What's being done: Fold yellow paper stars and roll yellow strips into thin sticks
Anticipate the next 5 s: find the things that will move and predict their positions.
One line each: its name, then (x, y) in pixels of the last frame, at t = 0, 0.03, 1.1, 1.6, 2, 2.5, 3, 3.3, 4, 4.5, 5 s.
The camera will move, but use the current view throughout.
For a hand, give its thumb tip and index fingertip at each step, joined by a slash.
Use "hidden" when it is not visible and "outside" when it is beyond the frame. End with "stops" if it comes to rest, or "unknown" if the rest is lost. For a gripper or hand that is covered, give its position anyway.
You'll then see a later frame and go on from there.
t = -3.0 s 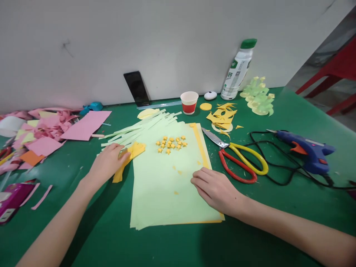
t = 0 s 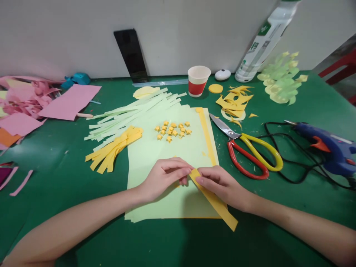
yellow paper strip: (213, 199) (213, 198) (208, 192) (208, 192) (209, 190) (208, 195) (202, 197) (200, 198) (201, 197) (194, 201) (189, 206)
left hand: (192, 170)/(195, 175) (192, 170)/(196, 174) (194, 170)/(194, 175) (195, 170)/(195, 176) (195, 171)/(197, 177) (197, 176)/(196, 178) (199, 185)/(192, 184) (200, 185)/(191, 185) (197, 179)/(196, 182) (201, 189)/(191, 187) (199, 192)/(189, 191)
right hand: (193, 176)/(204, 190) (194, 177)/(204, 190) (196, 174)/(211, 185) (196, 175)/(212, 187) (196, 174)/(208, 188) (196, 179)/(208, 190) (199, 183)/(201, 191) (200, 186)/(204, 193) (199, 183)/(206, 192) (201, 184)/(199, 188) (197, 189)/(198, 192)

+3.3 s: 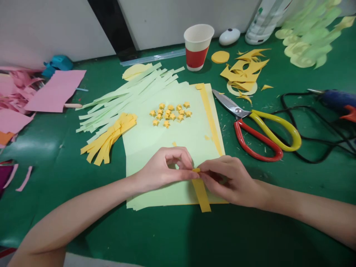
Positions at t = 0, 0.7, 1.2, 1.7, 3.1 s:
yellow paper strip: (201, 191) (202, 189) (193, 196) (187, 201) (185, 191)
left hand: (200, 176)/(188, 176) (197, 169)/(196, 172) (201, 180)/(189, 178) (199, 184)/(186, 183) (195, 168)/(190, 170)
right hand: (200, 177)/(206, 184) (200, 173)/(208, 183) (201, 174)/(199, 179) (197, 181)/(198, 184) (203, 167)/(205, 175)

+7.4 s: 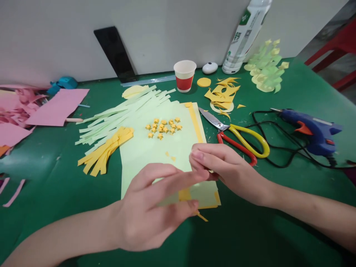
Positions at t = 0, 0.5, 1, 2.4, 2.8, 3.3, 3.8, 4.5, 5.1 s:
yellow paper strip: (185, 197) (186, 201) (185, 181) (190, 191) (194, 205) (184, 195) (185, 199) (181, 198) (182, 192)
left hand: (186, 197)/(197, 207) (187, 201)/(193, 208) (185, 171)/(182, 179) (197, 174)/(190, 181) (205, 181)/(196, 185) (199, 171)/(192, 177) (196, 178)/(196, 187) (194, 174)/(199, 184) (198, 179)/(196, 184)
right hand: (188, 153)/(207, 174) (186, 163)/(213, 183) (195, 146)/(209, 159) (230, 123)/(250, 150) (233, 155)/(247, 170) (197, 148)/(190, 147) (193, 165)/(201, 180) (193, 165)/(197, 174) (196, 166)/(200, 174)

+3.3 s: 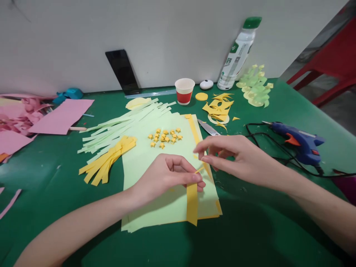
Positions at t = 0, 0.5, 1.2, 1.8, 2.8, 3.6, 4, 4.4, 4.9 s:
yellow paper strip: (192, 198) (193, 203) (190, 201) (191, 195) (201, 176) (201, 178) (204, 161) (195, 162) (189, 175)
left hand: (204, 177)/(198, 183) (202, 183)/(202, 192) (201, 180)/(205, 188) (205, 184)/(202, 188) (203, 187)/(200, 191) (202, 184)/(200, 192) (201, 179)/(202, 183) (198, 175)/(199, 176) (189, 168)/(195, 175)
right hand: (201, 157)/(195, 156) (199, 172)/(206, 186) (200, 172)/(202, 180) (202, 173)/(205, 180) (204, 176)/(206, 179) (205, 173)/(206, 181) (205, 156)/(203, 154) (189, 180)/(197, 189) (194, 184)/(198, 201)

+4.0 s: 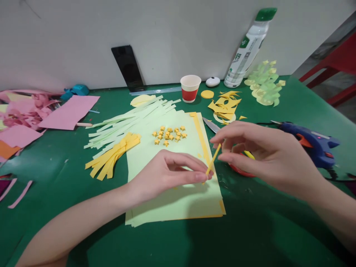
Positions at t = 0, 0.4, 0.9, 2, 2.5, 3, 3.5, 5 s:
yellow paper strip: (213, 160) (204, 160) (198, 173) (196, 170) (207, 162) (204, 165) (204, 162) (205, 177)
left hand: (210, 178)/(211, 182) (208, 174)/(209, 175) (199, 167)/(205, 173) (197, 170)/(200, 173) (174, 152)/(193, 135) (195, 155)/(199, 175) (193, 165)/(197, 173) (202, 181)/(204, 187)
right hand: (215, 155)/(212, 152) (198, 179)/(205, 189) (203, 183)/(206, 201) (213, 171)/(205, 178) (236, 163)/(222, 165) (233, 162)/(217, 168) (235, 163)/(219, 164) (222, 174)/(208, 181)

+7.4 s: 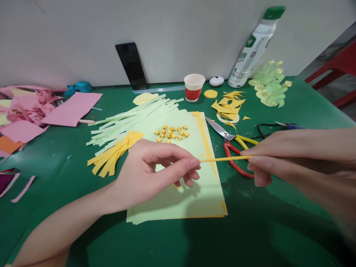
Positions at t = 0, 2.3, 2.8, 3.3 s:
yellow paper strip: (224, 159) (208, 170) (208, 168) hidden
left hand: (197, 162)/(202, 178) (204, 174)/(206, 185) (199, 173)/(205, 177) (197, 171)/(205, 170)

